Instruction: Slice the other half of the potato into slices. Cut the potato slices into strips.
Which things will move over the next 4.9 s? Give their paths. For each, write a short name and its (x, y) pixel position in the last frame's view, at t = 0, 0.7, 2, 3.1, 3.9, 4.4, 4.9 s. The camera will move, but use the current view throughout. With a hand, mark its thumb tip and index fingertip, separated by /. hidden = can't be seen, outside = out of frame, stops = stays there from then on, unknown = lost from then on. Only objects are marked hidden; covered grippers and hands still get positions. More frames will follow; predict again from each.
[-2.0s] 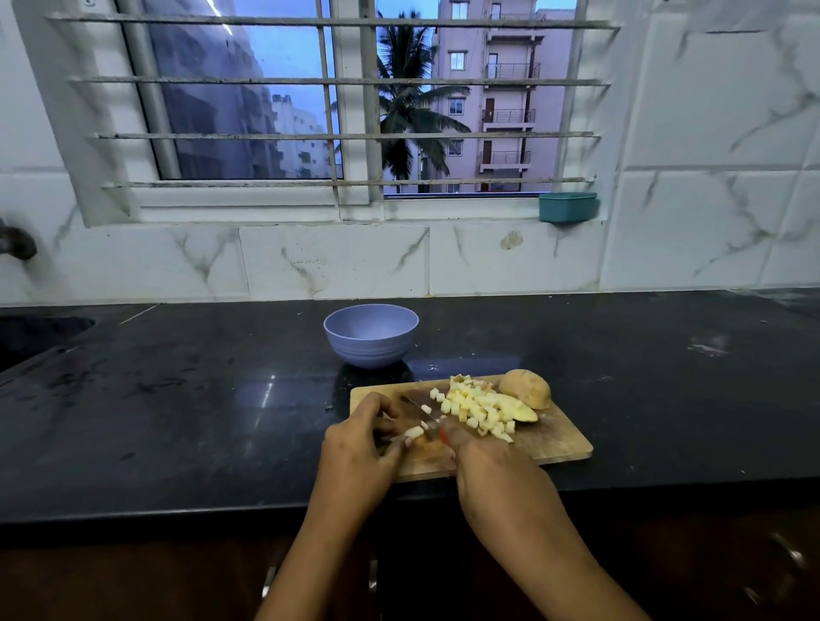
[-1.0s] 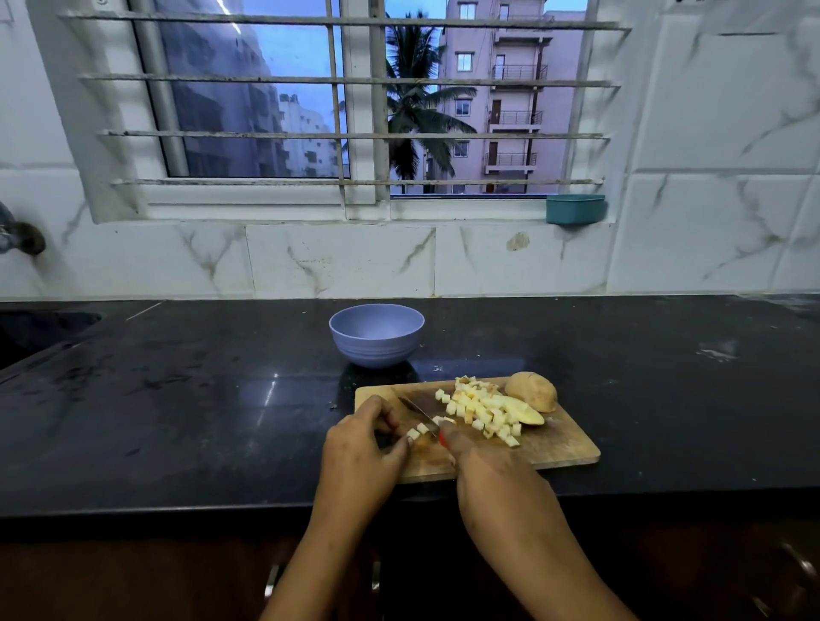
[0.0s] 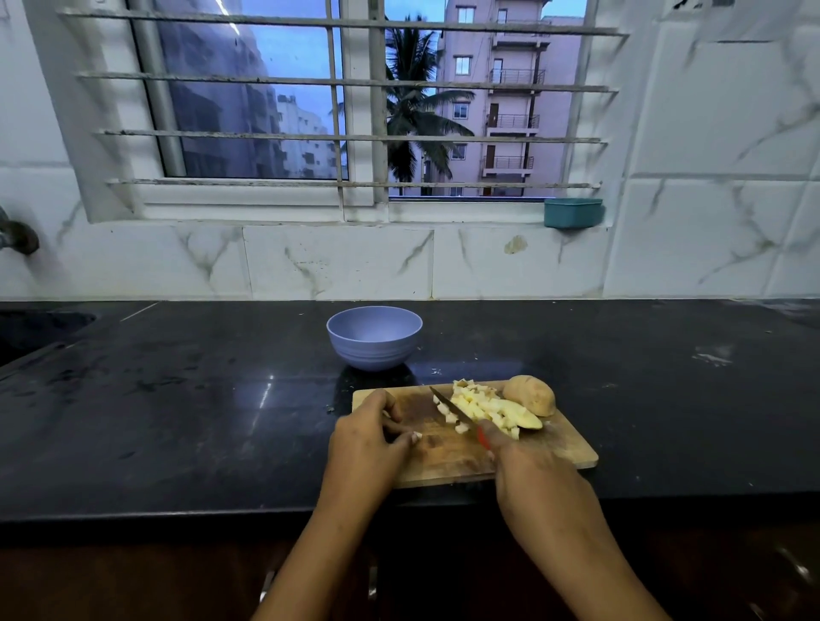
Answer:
red-handled knife: (471, 426) (535, 390) (530, 399) (465, 425) (519, 406) (529, 387) (537, 388)
potato half: (519, 415) (519, 415) (476, 386) (432, 427) stops
left hand: (417, 436)/(397, 425) (496, 390)/(493, 390) (452, 357)/(462, 346) (414, 389)/(401, 368) (435, 382)/(449, 369) (488, 344)/(489, 375) (493, 349)/(497, 378)
right hand: (507, 450)/(478, 394) (549, 408)/(536, 406) (547, 416)/(539, 397) (494, 445)/(470, 394) (536, 431)/(518, 392) (556, 407)/(539, 382) (559, 408)/(544, 385)

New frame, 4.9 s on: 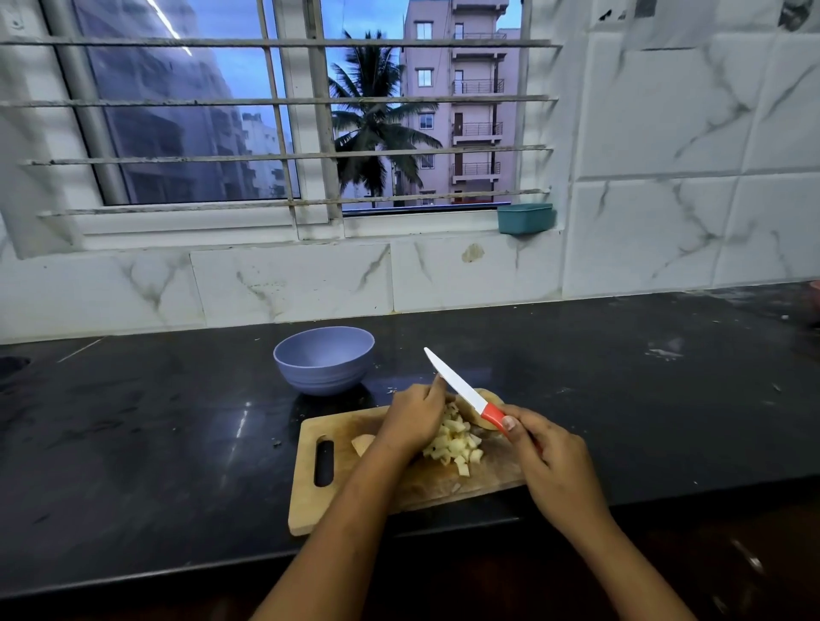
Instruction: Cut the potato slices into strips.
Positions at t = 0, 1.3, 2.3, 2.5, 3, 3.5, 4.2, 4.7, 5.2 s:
red-handled knife: (482, 405) (435, 463) (405, 459) (422, 464) (466, 480) (431, 472) (403, 463) (388, 450) (389, 457)
potato half: (364, 446) (372, 458) (368, 459) (371, 459) (370, 463) (373, 461) stops
left hand: (441, 366)/(450, 394) (370, 444)/(380, 419) (373, 457)/(359, 417) (368, 452)/(378, 417) (362, 444)/(362, 437) (385, 465)/(380, 431) (382, 454)/(381, 426) stops
right hand: (505, 423)/(487, 401) (462, 487)/(439, 428) (426, 476)/(412, 418) (445, 482)/(423, 433) (491, 477)/(458, 436) (446, 477)/(438, 430) (411, 483)/(406, 422) (400, 474)/(389, 424) (403, 472)/(391, 441)

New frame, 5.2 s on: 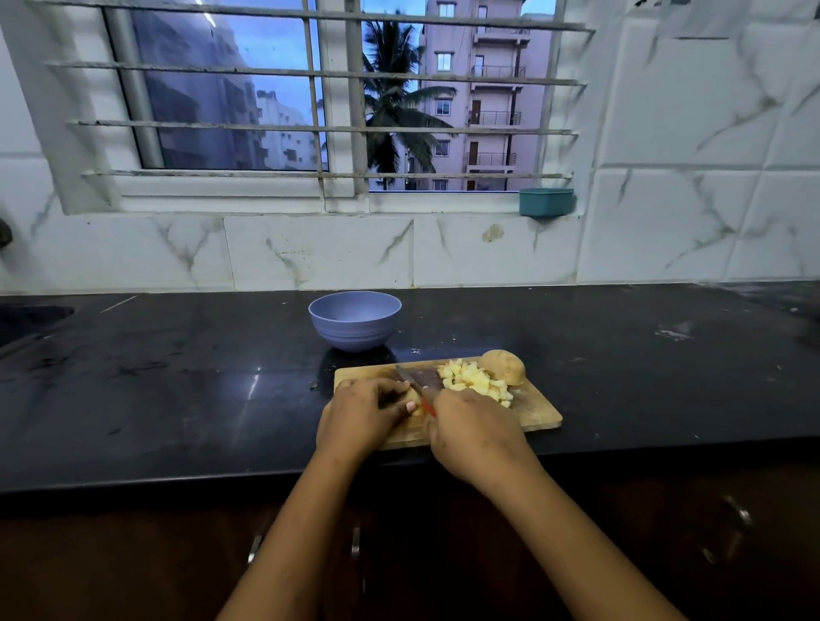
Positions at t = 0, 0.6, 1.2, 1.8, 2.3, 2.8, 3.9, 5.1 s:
red-handled knife: (420, 397) (454, 425) (456, 428) (443, 392) (417, 399) (425, 408) (440, 417) (414, 404)
potato half: (411, 401) (413, 403) (417, 395) (419, 397) (412, 401) (414, 398) (405, 398) (394, 401)
left hand: (414, 400)/(407, 381) (415, 401)/(408, 384) (414, 395)/(402, 376) (414, 396)/(408, 381) (408, 396)/(407, 383) (412, 397)/(408, 389) (402, 398)/(383, 369) (394, 395)/(385, 379)
right hand: (434, 409)/(422, 384) (468, 434)/(460, 418) (469, 429)/(454, 434) (457, 397)/(453, 390) (431, 436)/(432, 413) (442, 439)/(431, 409) (453, 429)/(413, 373) (433, 418)/(404, 371)

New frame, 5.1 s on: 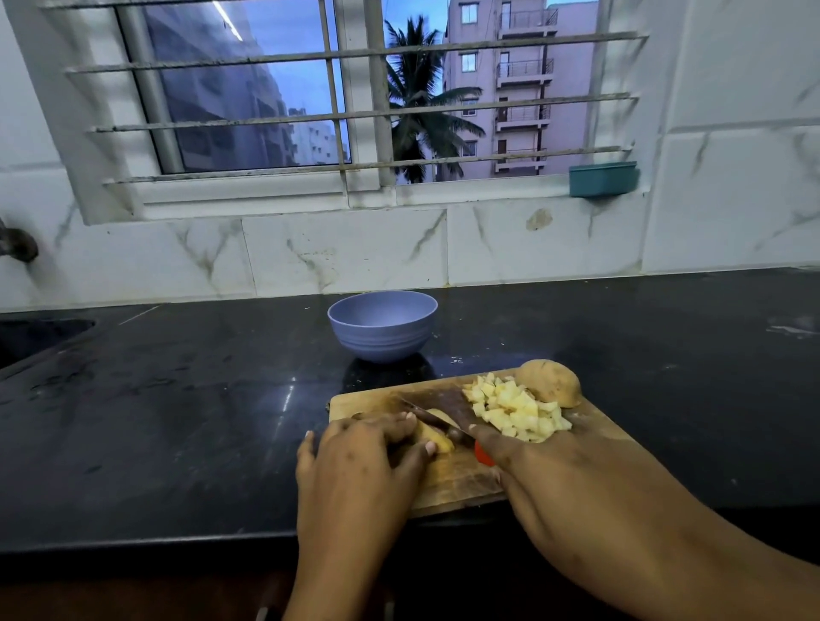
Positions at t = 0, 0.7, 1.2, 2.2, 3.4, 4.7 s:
red-handled knife: (464, 439) (452, 442) (489, 432) (455, 442) (489, 431) hidden
left hand: (434, 423)/(422, 401) (431, 430)/(417, 407) (430, 429)/(420, 409) (427, 427)/(414, 411) (416, 429)/(410, 420) unknown
right hand: (491, 460)/(447, 392) (482, 471)/(441, 407) (507, 424)/(463, 378) (479, 464)/(437, 396) (508, 431)/(454, 373) unknown

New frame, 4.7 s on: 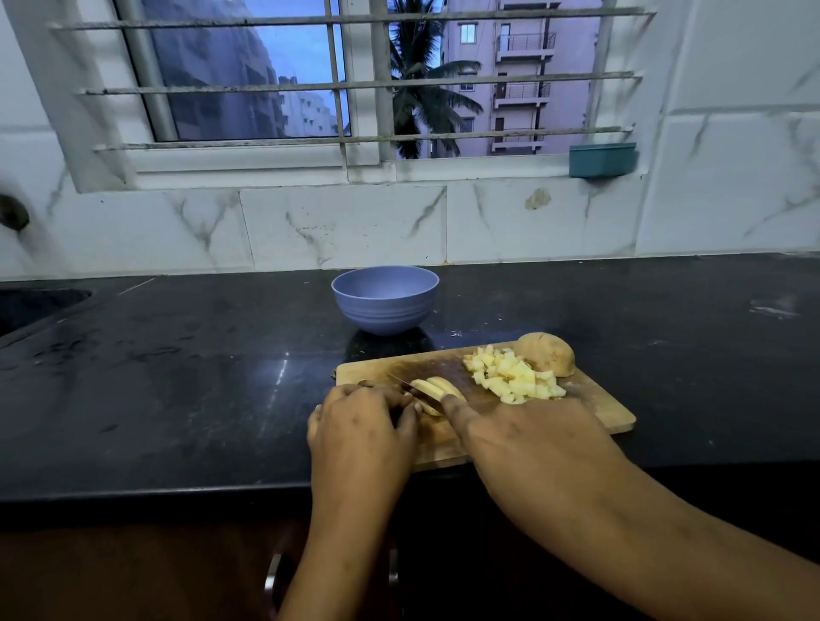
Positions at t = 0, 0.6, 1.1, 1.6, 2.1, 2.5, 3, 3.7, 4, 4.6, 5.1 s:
red-handled knife: hidden (518, 456) (498, 380) (496, 373) (499, 375) (521, 374) (541, 454) (518, 447) (514, 442) (501, 437) (493, 437)
potato half: hidden (439, 398) (448, 396) (434, 385) (435, 365) stops
potato slice strip: hidden hidden hidden (450, 391) (450, 391) (456, 400) (458, 418) (460, 417) (458, 417) (450, 418) (445, 415)

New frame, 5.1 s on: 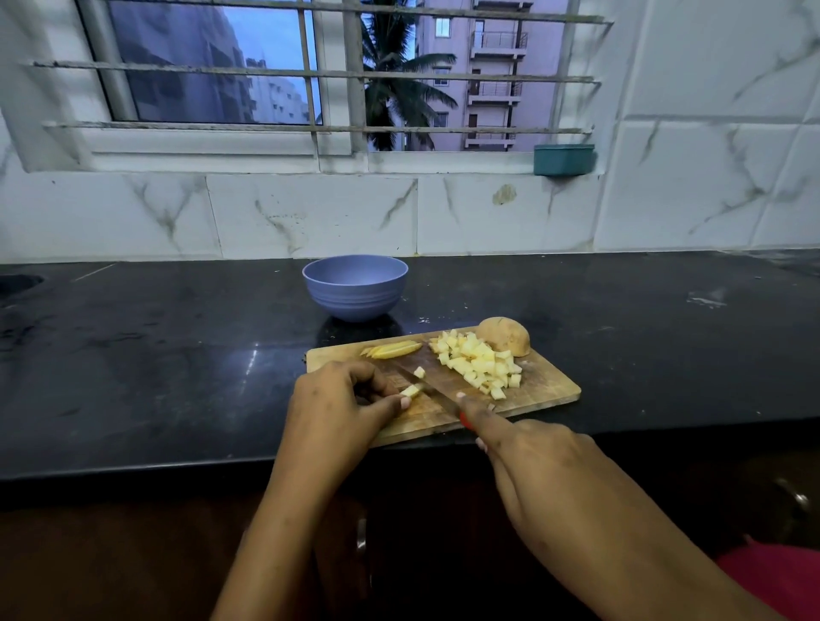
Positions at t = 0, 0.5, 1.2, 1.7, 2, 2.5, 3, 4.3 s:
red-handled knife: (452, 408) (445, 418) (435, 414) (430, 418) (482, 398) (500, 387) (506, 396) (473, 402)
potato slice strip: (410, 392) (406, 393) (396, 399) (393, 399) hidden hidden hidden hidden
left hand: (411, 393)/(398, 398) (408, 396)/(401, 403) (405, 397)/(395, 402) (397, 396)/(397, 401) (422, 375)/(421, 377) (394, 347)/(409, 335) (392, 343)/(388, 342) (402, 385)/(416, 376)
right hand: (488, 442)/(451, 363) (480, 462)/(442, 373) (469, 443)/(434, 371) (459, 447)/(424, 377) (504, 396)/(474, 367) (525, 382)/(517, 399) (528, 395)/(505, 388) (493, 414)/(464, 363)

